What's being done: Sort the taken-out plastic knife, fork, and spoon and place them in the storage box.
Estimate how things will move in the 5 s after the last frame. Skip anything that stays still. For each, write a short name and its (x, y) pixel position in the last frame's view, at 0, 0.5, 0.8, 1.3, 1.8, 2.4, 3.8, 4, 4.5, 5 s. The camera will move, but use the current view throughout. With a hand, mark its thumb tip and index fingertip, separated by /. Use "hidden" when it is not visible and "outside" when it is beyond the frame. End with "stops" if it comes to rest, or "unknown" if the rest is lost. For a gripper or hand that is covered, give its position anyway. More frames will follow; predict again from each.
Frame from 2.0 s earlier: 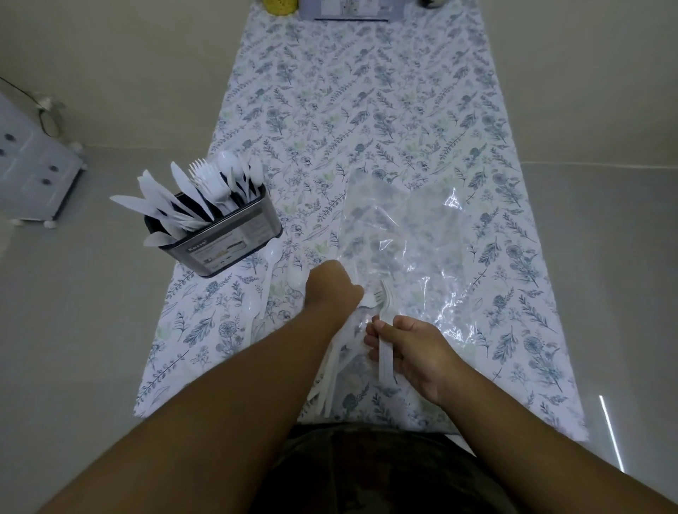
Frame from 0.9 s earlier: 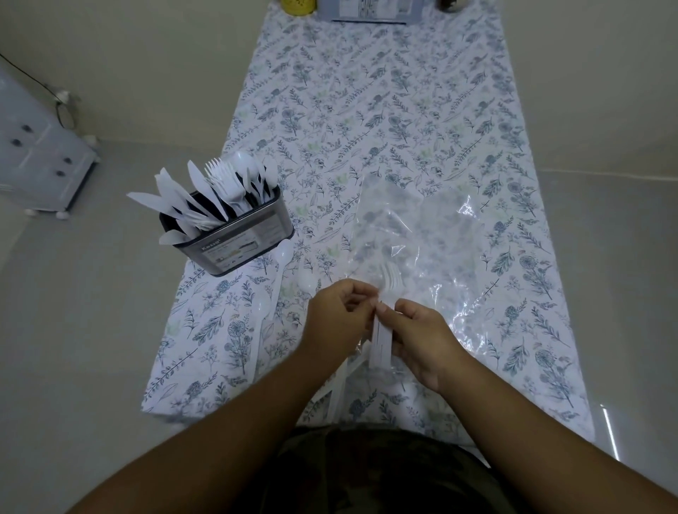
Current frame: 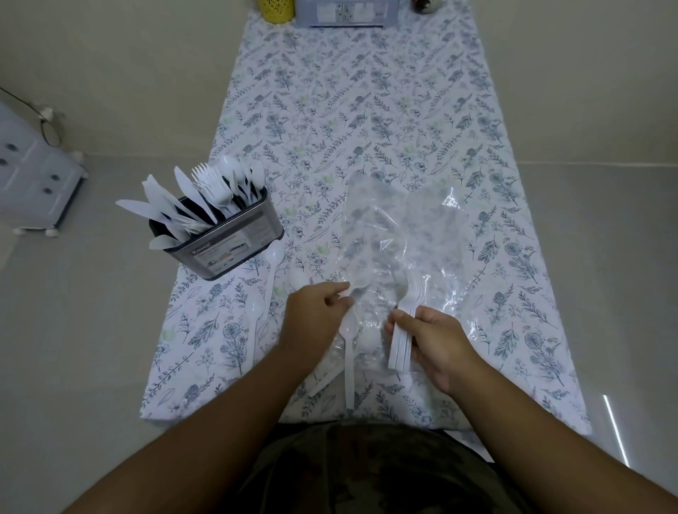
bunch of white plastic forks: (404, 321) (372, 319) (356, 317) (308, 293) (231, 176) (228, 176) (207, 193) (217, 196) stops
white plastic fork: hidden hidden hidden hidden (294, 355) (294, 355) (294, 355) (294, 355) (294, 355) (289, 305)
left hand: (349, 298)/(344, 280) (360, 318)/(362, 305) (344, 321)/(337, 305) (290, 289)/(288, 278) (206, 181)/(198, 166) (200, 180)/(198, 180) (197, 211)/(190, 184) (197, 215)/(197, 188) (277, 338)/(270, 339) (296, 315)/(290, 304)
right hand: (394, 315)/(391, 319) (354, 308)/(363, 318) (344, 303)/(343, 330) (296, 285)/(309, 300) (216, 182)/(207, 168) (219, 184)/(219, 191) (254, 220)/(249, 215) (264, 241)/(259, 240) (327, 297)/(314, 298) (303, 289)/(305, 288)

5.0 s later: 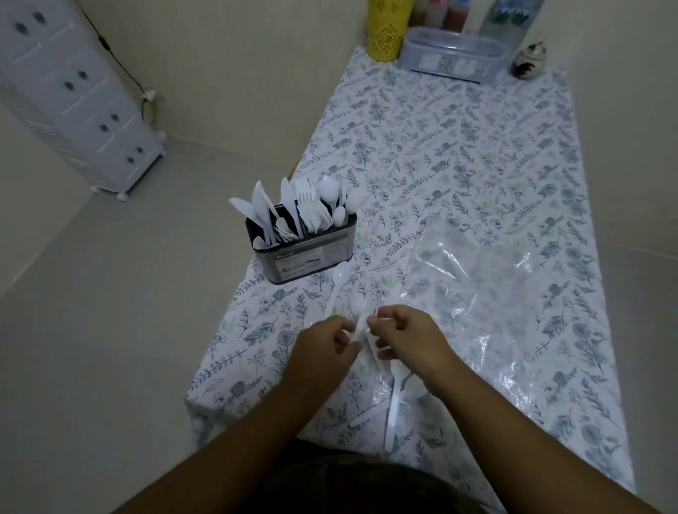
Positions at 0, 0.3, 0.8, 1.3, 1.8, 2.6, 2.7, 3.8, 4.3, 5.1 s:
white plastic fork: (358, 331) (342, 223) (317, 208) hidden hidden hidden hidden hidden hidden hidden
white plastic spoon: (296, 335) (296, 335) (296, 335) (367, 340) (420, 343) (465, 418) (466, 418) (445, 398) (444, 386) (412, 359)
white plastic spoon: (394, 403) (394, 403) (394, 403) (394, 403) (394, 403) (384, 413) (388, 408) (419, 395) hidden hidden
left hand: (360, 341)/(357, 329) (336, 231)/(335, 220) (311, 210)/(309, 190) (321, 349)/(311, 339) (411, 369)/(402, 364) (406, 367)/(400, 364) (407, 357)/(402, 358) (419, 368)/(424, 367) (366, 334)/(362, 327) (337, 302)/(332, 281)
right hand: (373, 318)/(373, 317) (355, 211)/(345, 214) (332, 205)/(328, 202) (394, 299)/(386, 297) (401, 338)/(393, 329) (441, 394)/(433, 378) (438, 384)/(431, 376) (419, 352)/(410, 351) (420, 356)/(413, 341) (394, 336)/(391, 327)

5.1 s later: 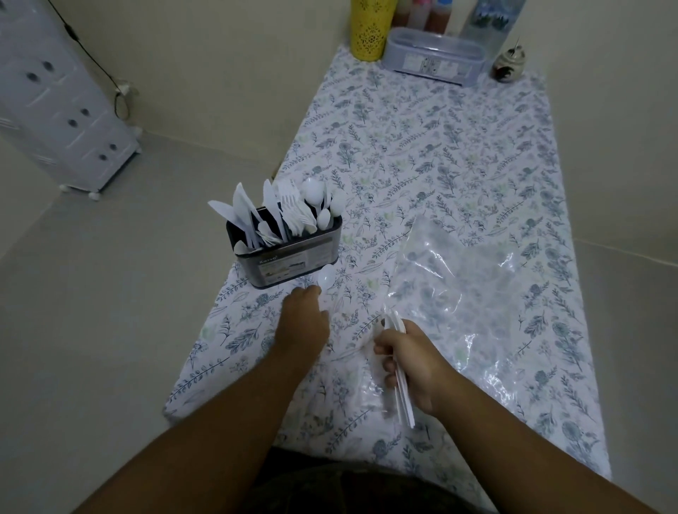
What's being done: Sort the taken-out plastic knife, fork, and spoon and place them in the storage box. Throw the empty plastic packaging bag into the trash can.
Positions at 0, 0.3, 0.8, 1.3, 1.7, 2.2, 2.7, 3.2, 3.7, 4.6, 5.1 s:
white plastic spoon: (399, 367) (393, 355) (356, 328) (347, 285) (336, 184) hidden hidden hidden hidden hidden hidden
white plastic spoon: (322, 284) (339, 308) hidden hidden hidden hidden hidden hidden hidden hidden hidden
clear plastic packaging bag: (449, 318) (449, 318) (449, 318) (449, 318) (449, 318) (449, 318) (445, 332) (431, 375) (424, 374) (424, 414) (460, 400)
left hand: (322, 307)/(317, 285) (333, 330)/(334, 298) (352, 310)/(352, 318) (344, 276)/(350, 273) (332, 183)/(335, 182) (320, 205)/(313, 210) (407, 396)/(415, 352) (420, 386)/(429, 329) (386, 325)/(378, 320) (391, 365)/(386, 326) (472, 426)/(480, 394)
right hand: (381, 341)/(378, 331) (390, 319)/(378, 335) (361, 293)/(353, 281) (346, 280)/(349, 254) (339, 191)/(341, 167) (348, 228)/(346, 199) (424, 384)/(425, 352) (453, 395)/(455, 349) (495, 372)/(488, 372) (481, 412)/(499, 411) (499, 447)/(514, 409)

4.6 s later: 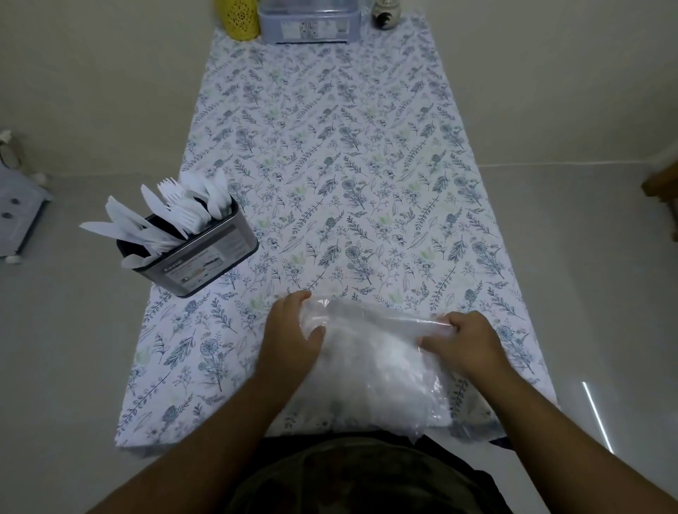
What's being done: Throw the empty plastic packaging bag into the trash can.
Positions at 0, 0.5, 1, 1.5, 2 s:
clear plastic packaging bag: (371, 362) (414, 337) (636, 373) (617, 394) (556, 393)
left hand: (323, 328)/(310, 294) (407, 358)/(411, 327) (629, 408)/(622, 387) (577, 404)/(568, 399) (520, 378)/(511, 373)
right hand: (416, 343)/(433, 337) (432, 368)/(440, 330) (639, 436)/(646, 413) (603, 433)/(599, 415) (533, 396)/(548, 397)

